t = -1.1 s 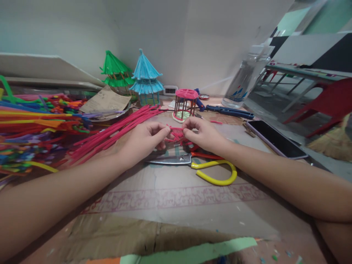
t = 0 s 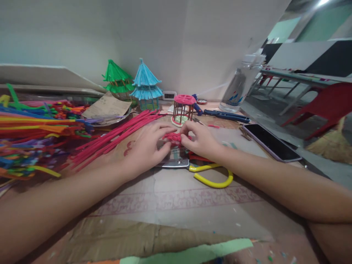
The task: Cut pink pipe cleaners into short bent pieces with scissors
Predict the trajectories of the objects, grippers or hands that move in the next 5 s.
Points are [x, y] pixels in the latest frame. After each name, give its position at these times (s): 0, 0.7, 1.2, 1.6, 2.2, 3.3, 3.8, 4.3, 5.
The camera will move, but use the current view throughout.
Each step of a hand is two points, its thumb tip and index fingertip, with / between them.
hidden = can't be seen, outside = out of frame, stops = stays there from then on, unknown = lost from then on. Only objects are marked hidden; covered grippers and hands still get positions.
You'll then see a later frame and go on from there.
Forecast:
scissors with yellow and orange handles: [191, 164] [191, 164] [191, 164] [190, 163] [209, 135] [204, 147] [203, 147] [204, 148] [192, 153]
short pink pipe cleaner piece: [174, 135] [181, 141] [173, 135] [163, 127] [150, 103] [171, 128] [174, 129] [165, 129] hidden
left hand: [169, 142]/[178, 131] [179, 146]/[186, 138] [176, 137]/[176, 142] [167, 127]/[165, 128] [153, 107]/[153, 113] [171, 132]/[172, 136] [170, 134]/[173, 137] [166, 128]/[172, 127] [172, 150]/[173, 151]
right hand: [183, 137]/[183, 138] [183, 135]/[183, 136] [177, 138]/[176, 136] [208, 170]/[190, 159] [200, 145]/[195, 134] [202, 163]/[193, 151] [199, 163]/[191, 149] [192, 164]/[193, 147] [187, 170]/[190, 152]

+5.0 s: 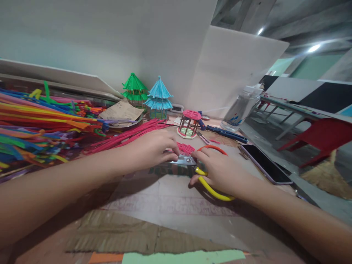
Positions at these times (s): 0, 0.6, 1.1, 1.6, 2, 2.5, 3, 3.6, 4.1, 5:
scissors with yellow and orange handles: [195, 164] [194, 163] [201, 157] [216, 145] [215, 148] [216, 153] stops
short pink pipe cleaner piece: [215, 142] [215, 142] [215, 142] [215, 142] [215, 142] [215, 142] [212, 142] [205, 141] [194, 139] [182, 149]
left hand: [179, 158]/[179, 159] [179, 155]/[177, 158] [174, 132]/[171, 135] [200, 186]/[210, 180] [156, 133]/[156, 132] [156, 136]/[157, 137] [157, 136]/[158, 138] [155, 136]/[157, 137] [180, 135]/[178, 136] [186, 152]/[184, 154]
right hand: [189, 179]/[193, 162] [189, 180]/[193, 163] [196, 168]/[197, 153] [211, 151]/[208, 139] [215, 157]/[209, 145] [226, 141]/[220, 140] [217, 142]/[215, 143] [199, 140]/[194, 140] [192, 141]/[191, 146] [178, 157]/[177, 160]

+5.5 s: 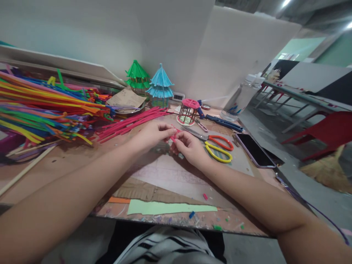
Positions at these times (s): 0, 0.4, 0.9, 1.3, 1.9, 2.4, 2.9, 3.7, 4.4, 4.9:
short pink pipe cleaner piece: [174, 135] [174, 134] [180, 126] [180, 131] [180, 132] [180, 132] [180, 132] stops
left hand: [178, 131]/[177, 135] [176, 129]/[175, 131] [184, 121]/[181, 125] [183, 126]/[180, 131] [184, 127]/[181, 131] [183, 126]/[180, 131] [181, 126]/[179, 131] [183, 131]/[182, 133] [184, 131]/[183, 131] [184, 129]/[183, 128]
right hand: [172, 140]/[175, 142] [173, 138]/[176, 141] [180, 131]/[180, 133] [181, 134]/[181, 136] [181, 136]/[180, 139] [183, 133]/[181, 133] [182, 134]/[183, 136] [182, 135]/[179, 138] [181, 135]/[180, 139] [182, 133]/[181, 134]

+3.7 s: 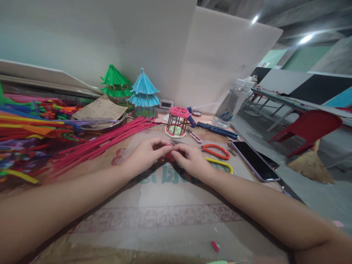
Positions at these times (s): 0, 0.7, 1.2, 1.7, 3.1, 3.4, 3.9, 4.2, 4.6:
left hand: [173, 148]/[172, 150] [174, 149]/[173, 147] [173, 146]/[173, 144] [173, 149]/[172, 147] [173, 146]/[172, 150] [173, 146]/[170, 150] [166, 136]/[162, 139] [173, 144]/[169, 150] [171, 146]/[172, 136]
right hand: [172, 153]/[169, 156] [171, 153]/[170, 158] [171, 151]/[170, 151] [170, 152]/[169, 153] [172, 150]/[174, 155] [174, 151]/[176, 156] [177, 152]/[180, 157] [173, 150]/[174, 149] [174, 148]/[177, 150]

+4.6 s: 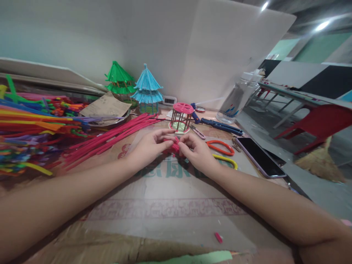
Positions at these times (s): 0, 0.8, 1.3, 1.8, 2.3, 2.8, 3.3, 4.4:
short pink pipe cleaner piece: [176, 143] [176, 140] [181, 138] hidden hidden hidden hidden hidden
short pink pipe cleaner piece: hidden hidden [177, 155] [181, 169] [179, 174] [185, 161] [185, 161] hidden
left hand: [175, 142]/[176, 132] [176, 139]/[176, 143] [169, 151]/[180, 149] unknown
right hand: [178, 144]/[180, 145] [176, 142]/[177, 141] [179, 139]/[182, 140] [194, 154]/[194, 155] [186, 173]/[184, 175] [191, 141]/[190, 145] [186, 147]/[179, 146] [181, 150]/[180, 152]

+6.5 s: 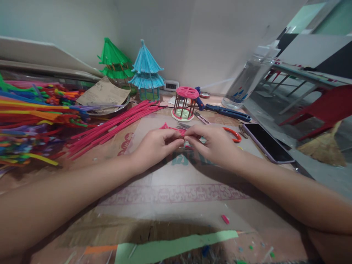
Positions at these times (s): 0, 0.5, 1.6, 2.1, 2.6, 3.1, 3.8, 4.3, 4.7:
clear plastic triangle ruler: [184, 147] [183, 145] [183, 143] [183, 143] [183, 143] [183, 158] [172, 168] stops
left hand: [183, 141]/[185, 144] [184, 137]/[181, 148] [182, 134]/[178, 146] [182, 134]/[178, 146] [182, 134]/[178, 145] [180, 131]/[172, 144] [184, 134]/[182, 134] [173, 122]/[171, 123] [177, 123]/[175, 125]
right hand: [187, 139]/[185, 140] [187, 139]/[184, 141] [189, 132]/[193, 142] [189, 132]/[193, 143] [188, 136]/[192, 143] [204, 120]/[209, 125] [184, 137]/[187, 141] [189, 153]/[191, 154] [191, 131]/[187, 130]

